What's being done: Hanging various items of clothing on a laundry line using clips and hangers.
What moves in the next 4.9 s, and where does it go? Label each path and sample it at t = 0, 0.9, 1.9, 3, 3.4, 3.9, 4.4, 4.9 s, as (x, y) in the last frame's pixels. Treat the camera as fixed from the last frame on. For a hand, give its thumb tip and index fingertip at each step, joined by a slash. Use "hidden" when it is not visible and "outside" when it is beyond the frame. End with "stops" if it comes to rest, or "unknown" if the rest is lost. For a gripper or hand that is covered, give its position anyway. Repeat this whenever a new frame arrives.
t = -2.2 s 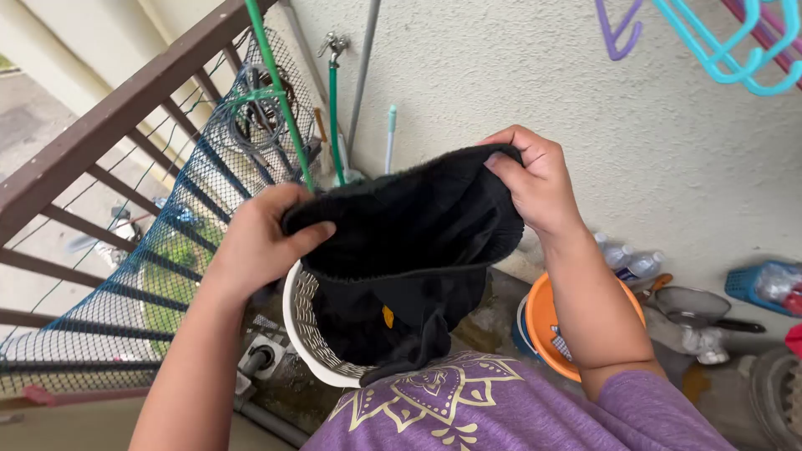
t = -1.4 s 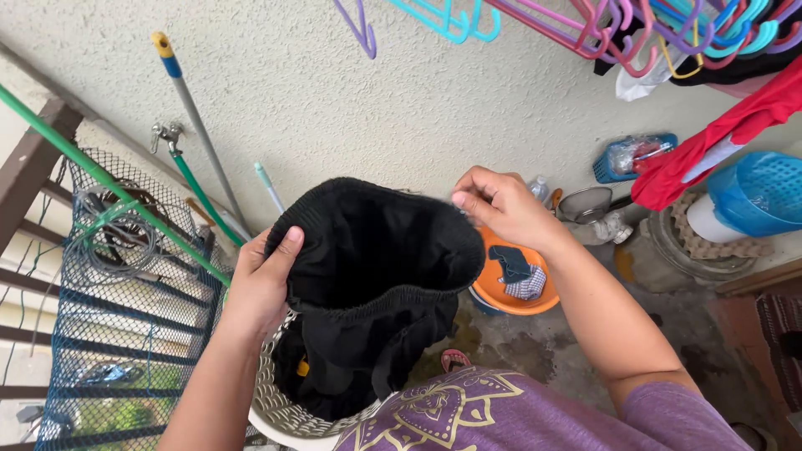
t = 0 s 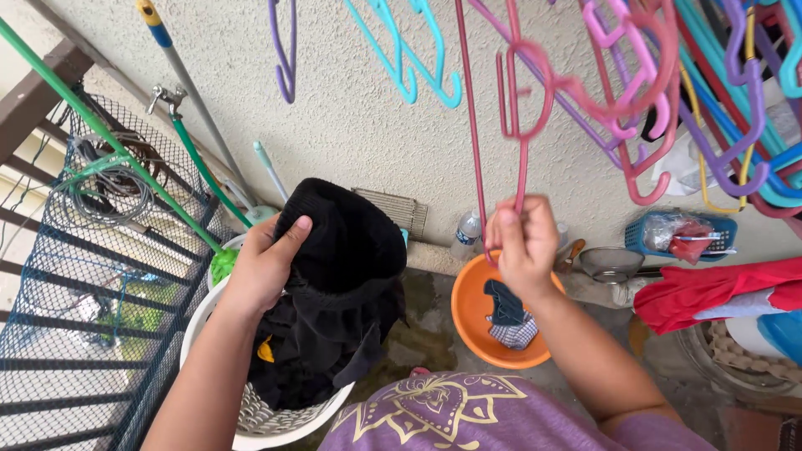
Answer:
black trousers: (338, 276) (192, 389) (128, 356) (76, 377) (101, 361) (70, 360) (100, 372) (80, 406)
pink plastic hanger: (516, 106) (220, 333) (133, 270) outside (54, 322) outside (80, 318) (46, 345)
left hand: (305, 220)/(321, 221) (122, 340)/(146, 338) (14, 444)/(15, 437) outside outside outside outside outside
right hand: (505, 214)/(504, 211) (256, 325)/(254, 320) (160, 272)/(169, 259) (112, 271)/(82, 243) (133, 216)/(133, 217) (72, 227)/(80, 209) (164, 266)/(148, 263) (157, 283)/(138, 275)

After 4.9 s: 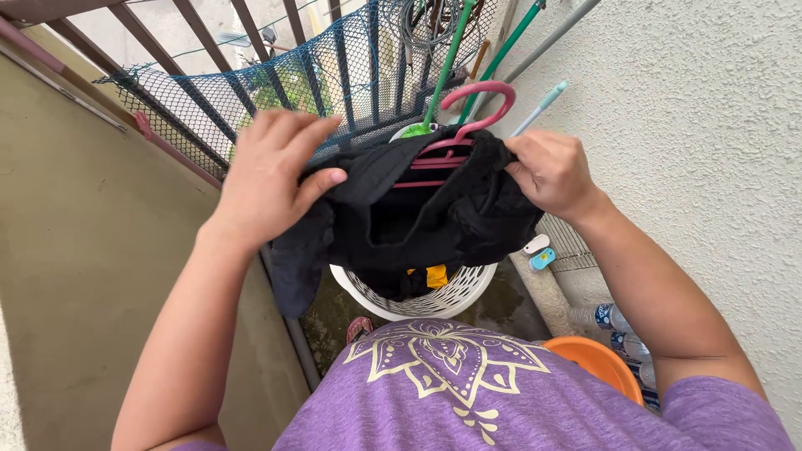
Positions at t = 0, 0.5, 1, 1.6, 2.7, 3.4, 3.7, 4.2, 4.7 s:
black trousers: (414, 207) (415, 189) (430, 199) (382, 160) (478, 132) (151, 160) outside outside outside
pink plastic hanger: (449, 148) (428, 137) (418, 137) (396, 47) (524, 22) (160, 76) outside outside hidden
left hand: (346, 171)/(336, 117) (358, 161)/(348, 148) (355, 150)/(337, 138) (319, 198)/(315, 182) (272, 243)/(268, 233) (20, 186)/(63, 165) outside outside outside
right hand: (503, 162)/(508, 147) (526, 141)/(533, 128) (500, 190)/(483, 174) (500, 138)/(481, 112) (564, 103)/(558, 83) (241, 117)/(224, 102) (71, 130)/(32, 108) outside outside

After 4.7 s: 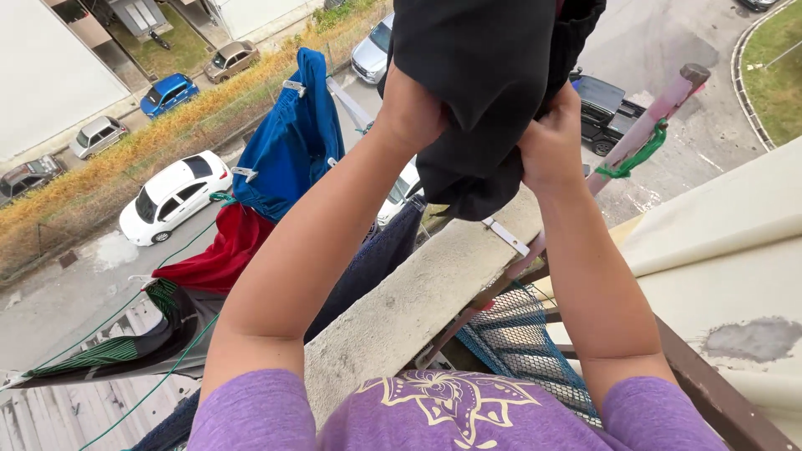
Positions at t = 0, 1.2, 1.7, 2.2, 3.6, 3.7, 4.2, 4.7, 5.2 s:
black trousers: (489, 88) (428, 149) (425, 188) (429, 194) (399, 214) (399, 214) hidden hidden hidden
pink plastic hanger: hidden (371, 130) (371, 131) (381, 139) (403, 191) (403, 191) hidden hidden hidden
left hand: (446, 55)/(460, 29) (353, 126)/(350, 126) (359, 127)/(355, 126) (369, 134)/(361, 133) (452, 443)/(465, 404) outside outside outside outside
right hand: (499, 110)/(522, 67) (451, 134)/(430, 120) (437, 167)/(422, 167) (457, 166)/(444, 168) outside outside outside outside outside

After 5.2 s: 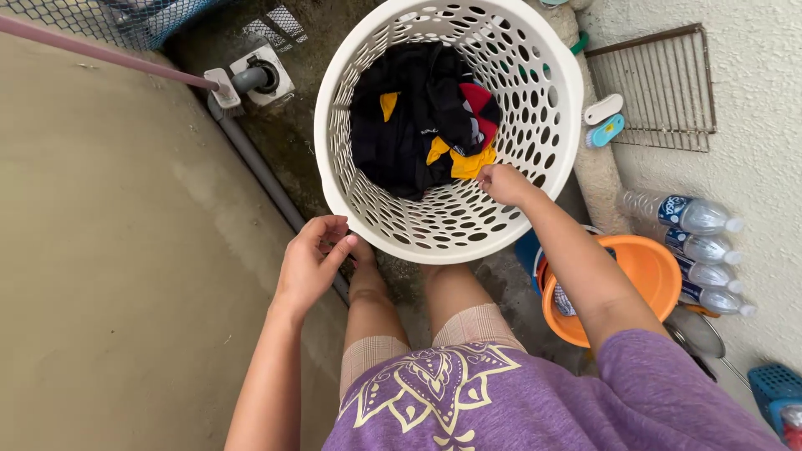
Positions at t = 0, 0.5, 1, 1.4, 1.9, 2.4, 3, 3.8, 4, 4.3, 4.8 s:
black T-shirt: (401, 138) (401, 138) (419, 135) (428, 199) (470, 352) (357, 382) outside (334, 400) (318, 380) outside (262, 323)
yellow garment: (466, 160) (466, 160) (478, 151) (452, 117) (426, 132) (416, 201) stops
left hand: (353, 237)/(344, 220) (327, 219)/(321, 208) (319, 229)/(313, 216) (376, 229)/(363, 198) (377, 255)/(380, 227) (189, 356)/(120, 344) outside/(58, 328) (139, 245)/(137, 246) (109, 221)/(81, 216) (135, 398)/(14, 408) outside
right hand: (481, 185)/(480, 180) (454, 164)/(454, 152) (477, 143)/(485, 135) (505, 184)/(519, 176) (602, 261)/(638, 254) (617, 194)/(620, 167) (527, 337)/(642, 299) (607, 279)/(579, 267) (557, 307)/(603, 267) outside (597, 197)/(618, 162)

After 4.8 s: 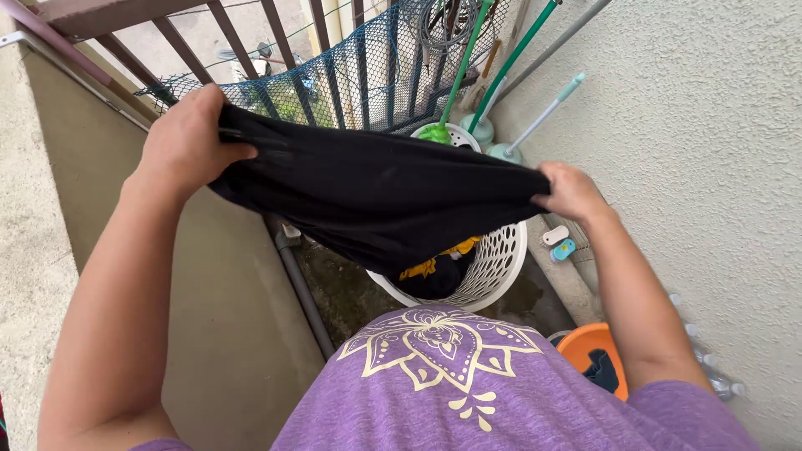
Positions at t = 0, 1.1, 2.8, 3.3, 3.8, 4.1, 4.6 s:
black T-shirt: (382, 188) (449, 157) outside outside outside outside outside
left hand: (246, 152)/(219, 118) (197, 105)/(193, 89) outside outside outside outside outside
right hand: (536, 202)/(539, 181) (745, 137)/(741, 130) unknown

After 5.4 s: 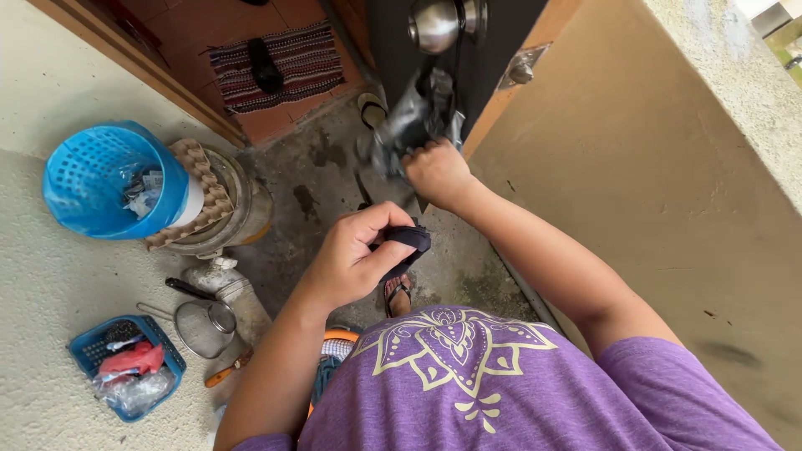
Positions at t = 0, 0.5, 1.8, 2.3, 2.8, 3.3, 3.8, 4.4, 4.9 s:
black T-shirt: (401, 248) (365, 235) (568, 264) (765, 417) outside outside outside outside outside
grey plastic bag: (414, 125) (443, 155) (401, 136) (401, 136) hidden hidden hidden hidden hidden
left hand: (410, 244)/(412, 241) (370, 221)/(365, 224) (634, 280)/(627, 287) outside outside outside outside outside outside
right hand: (417, 169)/(415, 163) (432, 198)/(428, 189) (599, 279)/(591, 280) (697, 402)/(685, 387) outside outside outside outside outside

